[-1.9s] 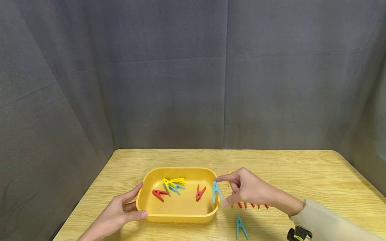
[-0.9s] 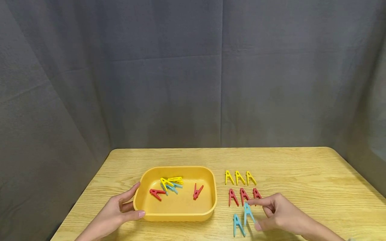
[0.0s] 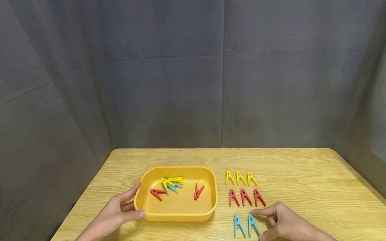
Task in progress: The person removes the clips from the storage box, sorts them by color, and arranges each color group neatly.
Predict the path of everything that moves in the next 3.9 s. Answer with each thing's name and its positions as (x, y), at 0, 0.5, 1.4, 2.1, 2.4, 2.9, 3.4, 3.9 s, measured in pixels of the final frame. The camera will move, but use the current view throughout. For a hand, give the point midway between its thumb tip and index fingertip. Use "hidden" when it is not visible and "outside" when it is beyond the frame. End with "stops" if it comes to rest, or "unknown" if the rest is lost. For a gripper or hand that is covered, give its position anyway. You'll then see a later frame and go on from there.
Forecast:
right hand: (251, 219) (251, 219) (251, 218) (251, 219) (251, 218) (242, 201) (211, 184) (194, 183)

